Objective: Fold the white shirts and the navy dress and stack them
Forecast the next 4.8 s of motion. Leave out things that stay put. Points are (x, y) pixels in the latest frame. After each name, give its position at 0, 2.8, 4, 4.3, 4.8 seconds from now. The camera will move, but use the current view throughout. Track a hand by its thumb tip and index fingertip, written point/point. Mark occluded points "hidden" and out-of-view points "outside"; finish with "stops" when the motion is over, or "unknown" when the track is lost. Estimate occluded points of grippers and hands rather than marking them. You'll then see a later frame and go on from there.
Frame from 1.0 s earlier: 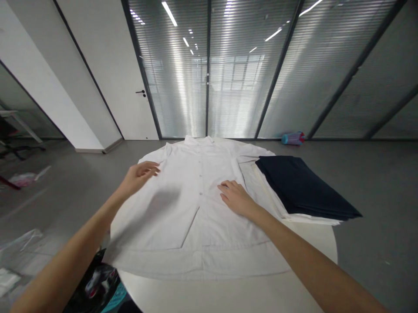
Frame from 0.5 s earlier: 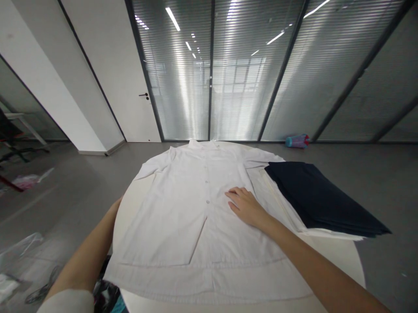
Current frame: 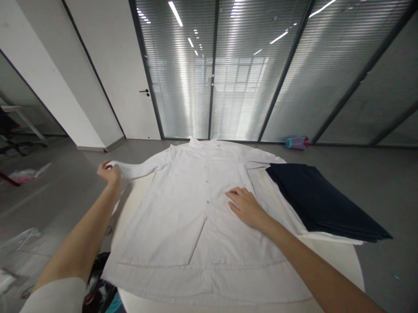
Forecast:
left hand: (125, 148)/(122, 144) (174, 171)/(173, 171) (173, 159)/(167, 162) (171, 159)/(167, 162) (169, 160)/(166, 163)
right hand: (230, 202)/(225, 195) (238, 196)/(241, 191) (258, 197)/(253, 191) (256, 198)/(258, 199) (257, 191)/(254, 187)

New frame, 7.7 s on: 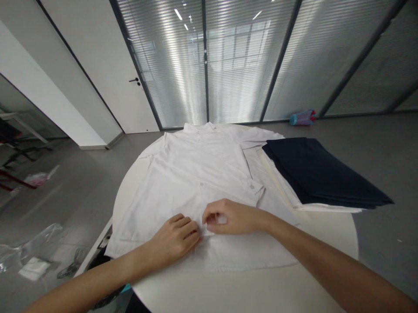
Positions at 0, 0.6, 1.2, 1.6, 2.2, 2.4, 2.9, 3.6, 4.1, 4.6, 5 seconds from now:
left hand: (201, 237)/(194, 242) (202, 239)/(201, 239) (204, 241)/(202, 243) (196, 258)/(201, 254) (197, 214)/(204, 209) (196, 215)/(203, 210) (198, 232)/(211, 221) (196, 237)/(207, 224) (123, 223)/(122, 225) (128, 229)/(124, 216) (128, 237)/(125, 223)
right hand: (209, 229)/(206, 229) (209, 236)/(213, 237) (210, 231)/(212, 235) (203, 235)/(208, 238) (200, 237)/(206, 240) (209, 239)/(213, 239) (299, 228)/(281, 217) (300, 236)/(290, 232) (296, 232)/(291, 222) (294, 233)/(294, 230) (296, 235)/(297, 235)

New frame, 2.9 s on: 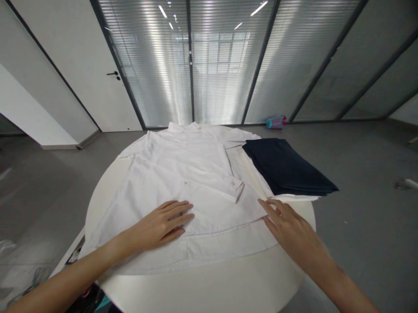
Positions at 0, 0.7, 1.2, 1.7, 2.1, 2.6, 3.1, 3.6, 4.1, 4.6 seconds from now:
left hand: (182, 229)/(195, 217) (181, 234)/(192, 220) (99, 227)/(98, 230) (105, 234)/(101, 221) (104, 242)/(102, 228) (139, 261)/(150, 232) (185, 269)/(188, 247) (181, 269)/(188, 252) (174, 200)/(182, 195) (192, 141)/(188, 134)
right hand: (272, 216)/(258, 208) (273, 223)/(265, 220) (270, 220)/(266, 212) (268, 221)/(269, 219) (270, 223)/(271, 223) (249, 248)/(239, 222) (190, 237)/(191, 236) (186, 236)/(191, 240) (182, 252)/(177, 224) (185, 278)/(174, 227)

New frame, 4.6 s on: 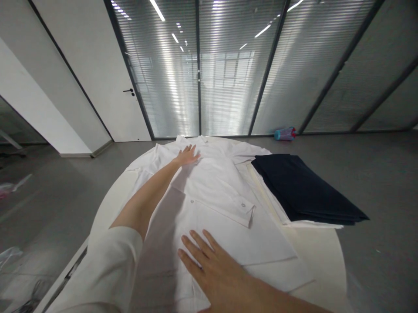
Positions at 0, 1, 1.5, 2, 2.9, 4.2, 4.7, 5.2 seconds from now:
left hand: (199, 155)/(195, 148) (216, 155)/(215, 150) (231, 219)/(236, 213) (243, 224)/(238, 222) (174, 158)/(172, 152) (242, 153)/(243, 154) (236, 140)/(236, 142) (229, 149)/(231, 151)
right hand: outside/(178, 254) (191, 288)/(180, 248) (243, 194)/(239, 192) (241, 195)/(243, 200) (221, 208)/(225, 189) (218, 221)/(215, 203) (249, 134)/(243, 139) (250, 118)/(255, 111)

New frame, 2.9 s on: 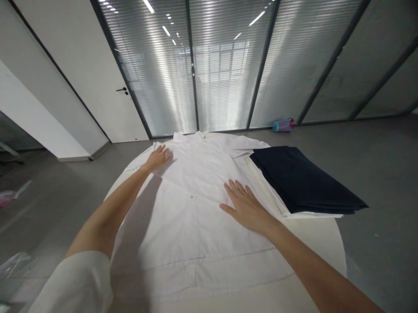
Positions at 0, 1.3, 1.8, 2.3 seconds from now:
left hand: (172, 156)/(170, 150) (241, 148)/(241, 149) (234, 135)/(234, 136) (227, 144)/(230, 146)
right hand: (221, 204)/(225, 185) (218, 218)/(215, 199) (247, 127)/(241, 133) (247, 110)/(252, 104)

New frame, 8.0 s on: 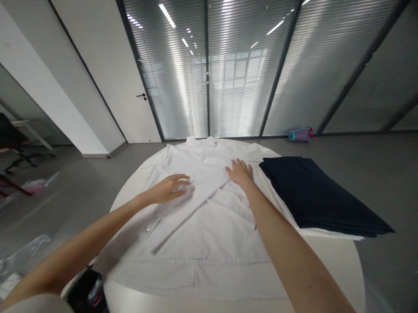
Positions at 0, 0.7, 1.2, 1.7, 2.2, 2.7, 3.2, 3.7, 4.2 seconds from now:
left hand: (186, 192)/(191, 186) (150, 214)/(143, 220) (149, 219)/(148, 211) (155, 204)/(154, 203) (184, 212)/(191, 196) unknown
right hand: (227, 167)/(233, 161) (226, 167)/(232, 161) (222, 164)/(228, 158) (214, 171)/(218, 163) (214, 156)/(219, 154) (209, 152)/(216, 148) (202, 142)/(205, 139) (203, 139)/(205, 138) (212, 150)/(211, 151)

